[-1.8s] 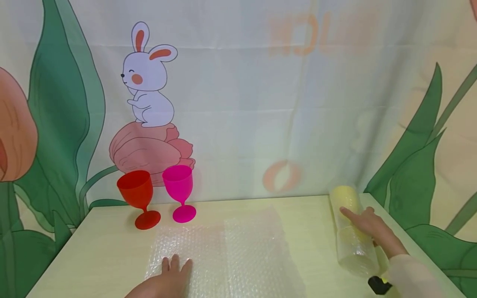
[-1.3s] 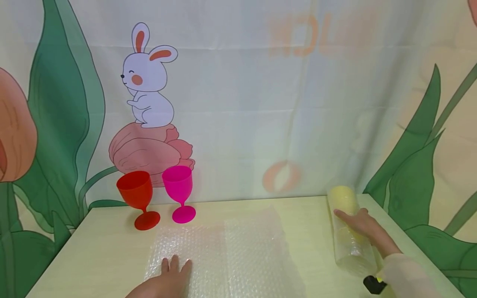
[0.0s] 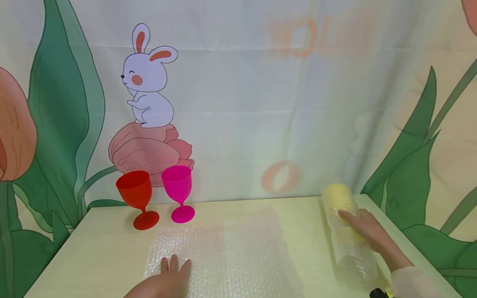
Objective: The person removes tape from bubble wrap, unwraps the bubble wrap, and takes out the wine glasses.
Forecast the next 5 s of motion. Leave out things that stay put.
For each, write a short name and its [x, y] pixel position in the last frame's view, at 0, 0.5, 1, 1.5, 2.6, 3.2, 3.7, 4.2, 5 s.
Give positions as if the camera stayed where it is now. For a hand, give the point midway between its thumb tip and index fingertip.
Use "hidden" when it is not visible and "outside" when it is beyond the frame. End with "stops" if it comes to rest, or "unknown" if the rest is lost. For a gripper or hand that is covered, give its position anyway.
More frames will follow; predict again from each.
yellow plastic wine glass: [344, 215] [332, 208] [320, 204] [292, 206] [246, 238] [251, 243] [257, 247] [254, 250] [251, 252]
clear bubble wrap sheet: [349, 234] [340, 230] [329, 227] [302, 231] [250, 250] [254, 253] [259, 253] [256, 255] [253, 256]
right hand: [326, 207] [319, 203] [309, 199] [286, 200] [246, 228] [253, 231] [259, 232] [256, 238] [253, 240]

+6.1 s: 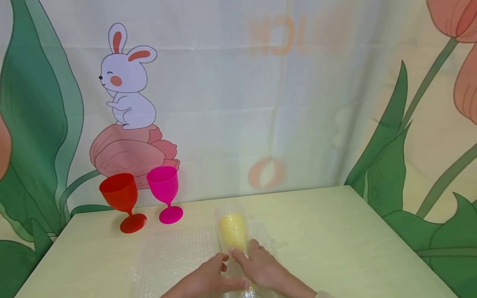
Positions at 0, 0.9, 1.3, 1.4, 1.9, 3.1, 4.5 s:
yellow plastic wine glass: [235, 247] [228, 249] [225, 250] [224, 250] [221, 250] [215, 250] [214, 249]
clear bubble wrap sheet: [237, 253] [231, 254] [227, 254] [226, 254] [224, 255] [216, 256] [215, 255]
left hand: [234, 260] [229, 255] [222, 259] [221, 258] [212, 247] [212, 249] [207, 242]
right hand: [235, 239] [236, 245] [232, 248] [231, 248] [230, 249] [221, 251] [223, 246]

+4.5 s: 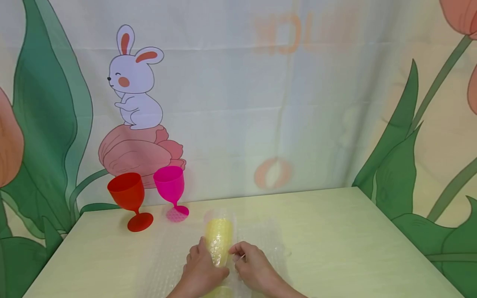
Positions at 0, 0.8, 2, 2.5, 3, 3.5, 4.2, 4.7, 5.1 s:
right hand: [228, 246] [230, 241] [231, 241] [231, 239] [231, 239] [228, 236] [222, 234] [222, 231] [225, 230]

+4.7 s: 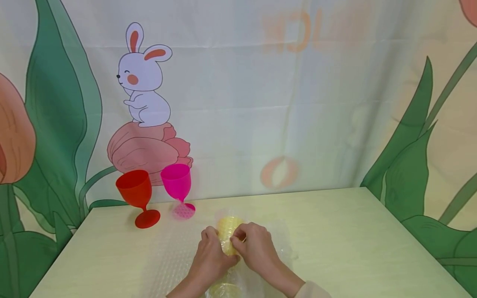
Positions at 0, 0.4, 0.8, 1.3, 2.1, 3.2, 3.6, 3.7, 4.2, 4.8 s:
yellow plastic wine glass: [228, 245] [227, 245] [228, 245] [228, 245] [224, 244] [223, 243] [222, 243] [222, 243] [219, 243] [214, 244]
left hand: [224, 235] [224, 234] [225, 229] [224, 230] [219, 228] [218, 228] [218, 230] [219, 227] [226, 225] [216, 226]
right hand: [229, 230] [231, 228] [235, 226] [239, 223] [245, 220] [239, 240] [243, 243] stops

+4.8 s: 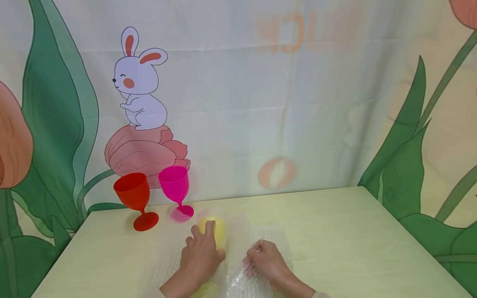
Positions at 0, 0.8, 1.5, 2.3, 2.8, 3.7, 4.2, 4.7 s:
yellow plastic wine glass: [212, 245] [209, 245] [206, 246] [204, 246] [203, 246] [201, 246] [199, 242] [196, 242]
left hand: [214, 227] [209, 227] [206, 229] [209, 230] [204, 230] [201, 231] [197, 225] [195, 225]
right hand: [243, 243] [247, 239] [251, 242] [252, 238] [259, 238] [266, 237] [269, 238] [272, 240]

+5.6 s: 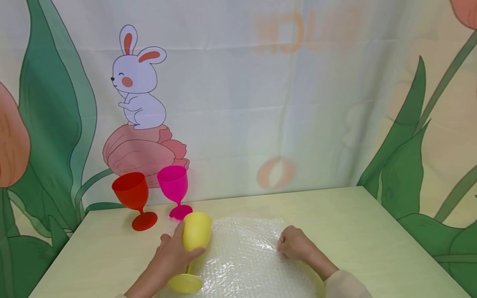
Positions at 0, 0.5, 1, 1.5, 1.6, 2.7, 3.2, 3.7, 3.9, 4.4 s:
yellow plastic wine glass: [195, 243] [190, 243] [190, 242] [189, 241] [188, 241] [181, 241] [180, 239] [177, 239] [175, 239] [168, 239]
left hand: [193, 227] [188, 233] [187, 233] [186, 231] [186, 231] [183, 233] [182, 232] [179, 232] [177, 233] [173, 230]

